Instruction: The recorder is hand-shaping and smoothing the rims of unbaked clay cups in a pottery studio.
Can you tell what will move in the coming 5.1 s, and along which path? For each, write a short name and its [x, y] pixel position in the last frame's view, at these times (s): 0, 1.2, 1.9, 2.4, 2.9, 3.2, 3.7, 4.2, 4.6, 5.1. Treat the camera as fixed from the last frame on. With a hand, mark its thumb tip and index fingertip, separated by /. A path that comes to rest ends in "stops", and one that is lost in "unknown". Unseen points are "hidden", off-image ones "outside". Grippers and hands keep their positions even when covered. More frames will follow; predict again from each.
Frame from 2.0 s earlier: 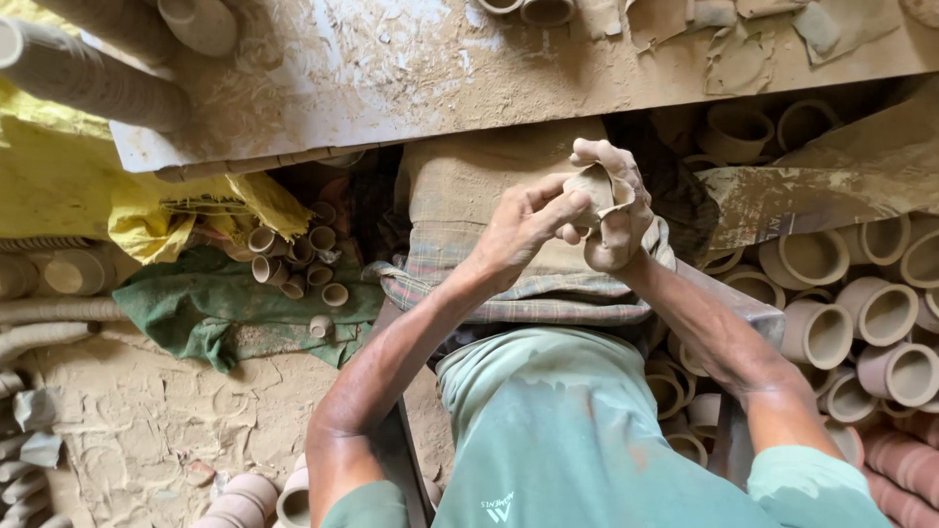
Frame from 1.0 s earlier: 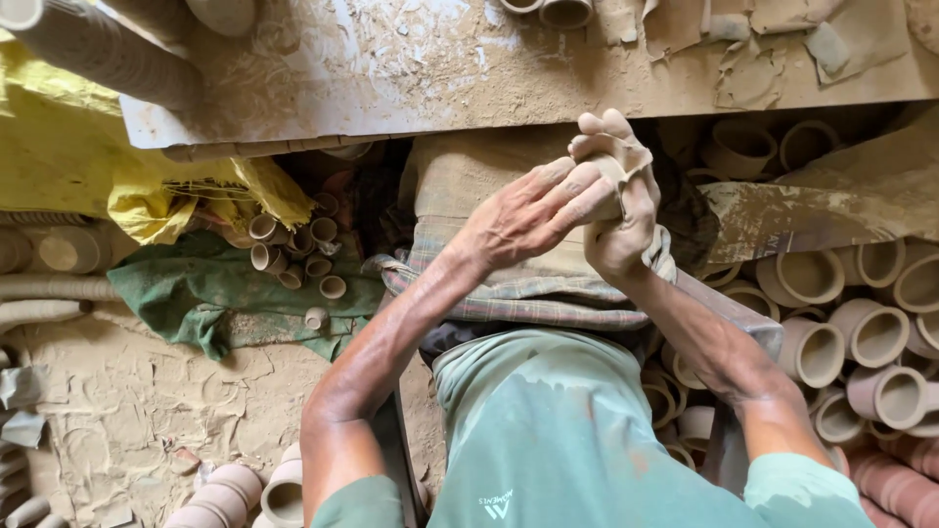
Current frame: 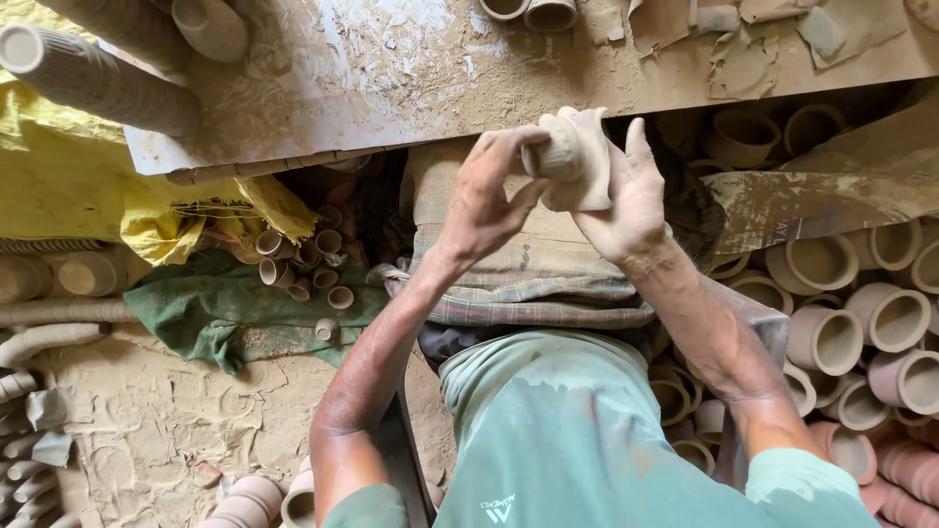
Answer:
small ribbed clay cup: [555, 151] [509, 124] [516, 117] [518, 139] [507, 105] [515, 120] [525, 147] [514, 132] [520, 141] [512, 134]
dusty sandpaper piece: [590, 164] [566, 128] [547, 104] [567, 106] [545, 137] [554, 134] [553, 110] [540, 143] [550, 139] [562, 135]
left hand: [550, 183]/[544, 134] [479, 117]/[506, 108] [530, 148]/[522, 148] [491, 134]/[517, 120] [525, 141]/[531, 132] [526, 151]/[530, 143] [517, 159]/[528, 153] [513, 152]/[525, 149] [531, 163]/[527, 169] [499, 151]/[513, 128]
right hand: [642, 123]/[565, 111] [582, 146]/[578, 102] [569, 121]/[524, 100] [593, 108]/[560, 88] [589, 116]/[537, 104] [589, 113]/[535, 95] [591, 107]/[551, 82] [547, 167]/[557, 97] [547, 146]/[540, 84] [608, 110]/[560, 90]

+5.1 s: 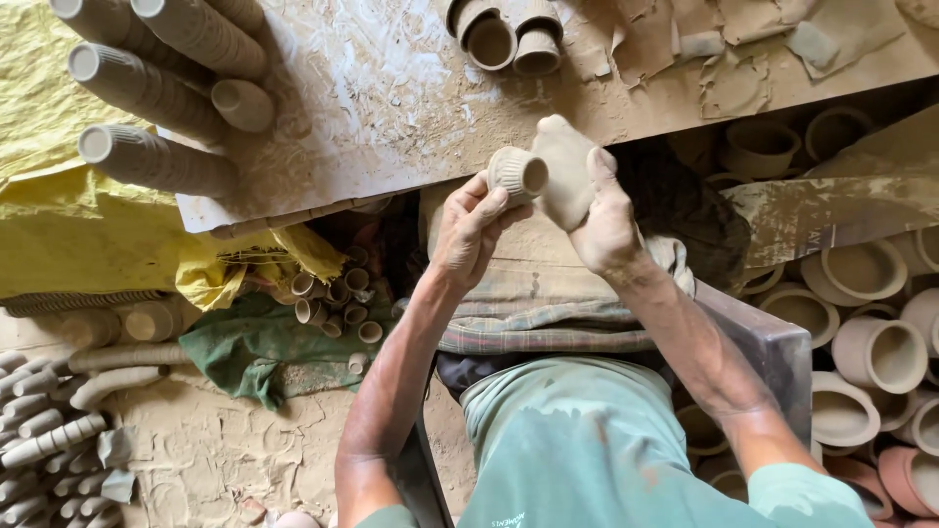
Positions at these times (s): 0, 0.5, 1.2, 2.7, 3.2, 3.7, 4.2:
small ribbed clay cup: [518, 175] [533, 181] [641, 225] [539, 181] [511, 174] [518, 170] [542, 192]
dusty sandpaper piece: [565, 172] [555, 206] [605, 234] [566, 194] [578, 189] [544, 163] [549, 146]
left hand: [507, 191]/[519, 168] [533, 214]/[545, 198] [647, 155]/[659, 53] [550, 211]/[549, 197] [490, 181]/[510, 161] [531, 201]/[537, 188] [548, 220]/[553, 205]
right hand: [606, 148]/[561, 131] [564, 166]/[528, 169] [494, 191]/[461, 195] [581, 170]/[545, 152] [625, 182]/[594, 159] [561, 177]/[551, 116] [592, 150]/[554, 113]

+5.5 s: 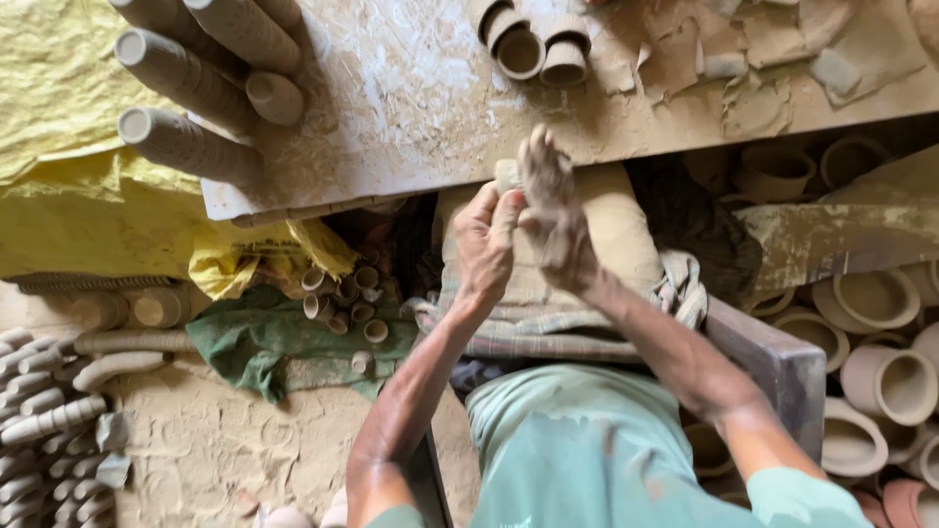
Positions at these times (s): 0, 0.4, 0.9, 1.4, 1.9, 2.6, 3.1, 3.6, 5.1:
small ribbed clay cup: [509, 176] [523, 180] [523, 170] [520, 167] [548, 203] [520, 184] [547, 195] [515, 167] [529, 187]
dusty sandpaper piece: hidden hidden [561, 197] [545, 184] [559, 165] [559, 159] [559, 154] [546, 172] hidden
left hand: [517, 190]/[532, 187] [528, 198]/[536, 190] [512, 197]/[522, 174] [523, 198]/[531, 187] [557, 225]/[560, 216] [529, 209]/[535, 204] [551, 228]/[559, 211] [509, 190]/[518, 170] [529, 207]/[535, 198]
right hand: [525, 212]/[534, 141] [536, 191]/[538, 123] [589, 180]/[557, 162] [560, 215]/[555, 146] [576, 175]/[557, 128] [553, 223]/[547, 159] [576, 160]/[545, 117] [565, 204]/[553, 139] [543, 185]/[533, 125]

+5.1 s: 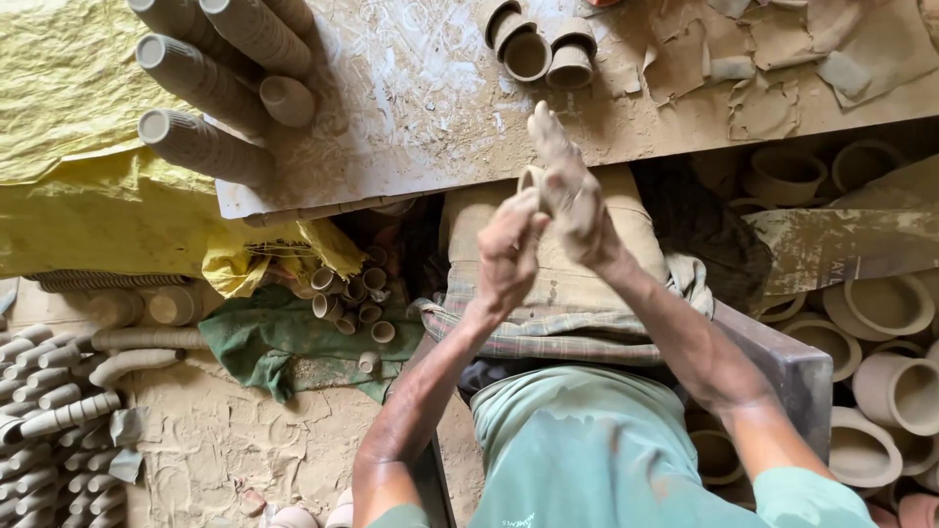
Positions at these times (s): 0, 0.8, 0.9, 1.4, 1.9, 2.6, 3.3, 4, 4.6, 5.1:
small ribbed clay cup: [534, 186] [561, 181] [550, 179] [560, 190] [559, 203] [538, 197] [546, 200] [560, 211] [519, 215] [509, 214]
dusty sandpaper piece: hidden [573, 137] [587, 157] [582, 158] [576, 172] [588, 189] [571, 153] [568, 166] [565, 179] [536, 209]
left hand: [534, 207]/[541, 198] [549, 207]/[557, 185] [531, 197]/[547, 179] [550, 211]/[558, 194] [551, 216]/[565, 202] [504, 193]/[532, 183] [532, 212]/[545, 204] [572, 241]/[552, 199] [487, 187]/[536, 195] [501, 184]/[518, 196]
right hand: [548, 184]/[539, 125] [602, 124]/[553, 100] [625, 130]/[568, 111] [629, 151]/[573, 125] [609, 157]/[562, 139] [633, 155]/[581, 137] [574, 194]/[575, 124] [611, 162]/[551, 160] [574, 229]/[557, 189] [520, 255]/[504, 239]

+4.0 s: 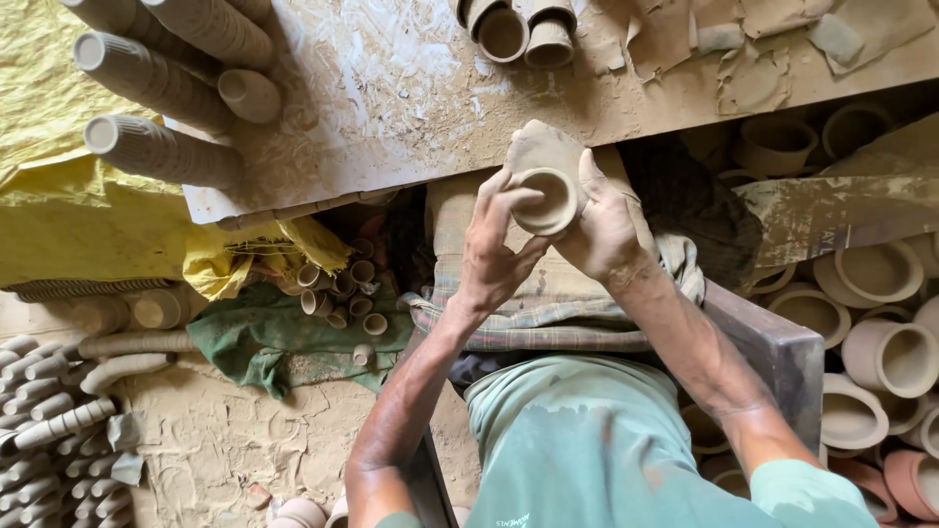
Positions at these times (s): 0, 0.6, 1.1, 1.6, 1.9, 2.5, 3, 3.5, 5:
small ribbed clay cup: [543, 201] [501, 208] [491, 206] [485, 197] [486, 195] [505, 200] [505, 181] [525, 181] [528, 202]
dusty sandpaper piece: [549, 154] [545, 169] [518, 199] [524, 217] [528, 209] [527, 221] [527, 229] [535, 245] [543, 187]
left hand: [557, 232]/[534, 189] [466, 179]/[518, 185] [481, 175]/[499, 188] [467, 172]/[490, 173] [469, 174]/[488, 165] [498, 183]/[509, 181] [489, 165]/[512, 174] [511, 175]/[521, 162] [514, 172]/[530, 184]
right hand: [593, 148]/[532, 148] [557, 220]/[537, 180] [505, 248]/[487, 232] [518, 223]/[496, 216] [509, 219]/[493, 208] [500, 248]/[491, 233] [516, 225]/[505, 219] [516, 207]/[497, 195] [527, 240]/[512, 218]

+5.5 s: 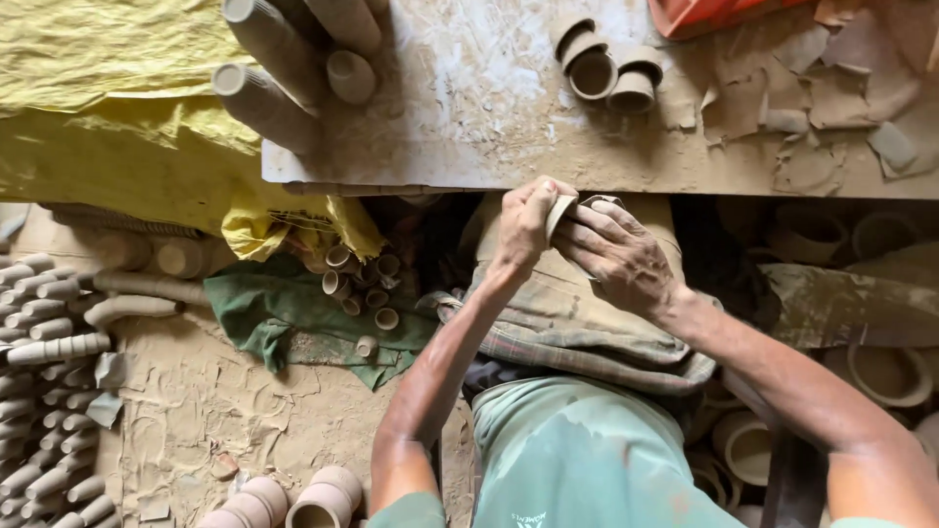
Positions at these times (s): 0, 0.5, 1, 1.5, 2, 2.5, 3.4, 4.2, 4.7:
small ribbed clay cup: [556, 213] [577, 218] [569, 219] [578, 217] [567, 227] [568, 220] [568, 219] [570, 218] [571, 231]
dusty sandpaper piece: [594, 204] [588, 264] [584, 264] [591, 267] [594, 266] [597, 266] [582, 262] [605, 224] [593, 235]
left hand: [550, 188]/[572, 200] [570, 207]/[580, 196] [557, 197]/[570, 198] [570, 201]/[577, 200] [566, 195]/[581, 210] [559, 198]/[576, 200] [560, 200]/[571, 195] stops
right hand: [570, 260]/[553, 244] [585, 242]/[572, 235] [561, 262]/[556, 248] [589, 238]/[568, 237] [573, 260]/[561, 243] [572, 270]/[556, 265] [567, 246]/[552, 245] [566, 270]/[561, 264] [568, 272]/[562, 270]

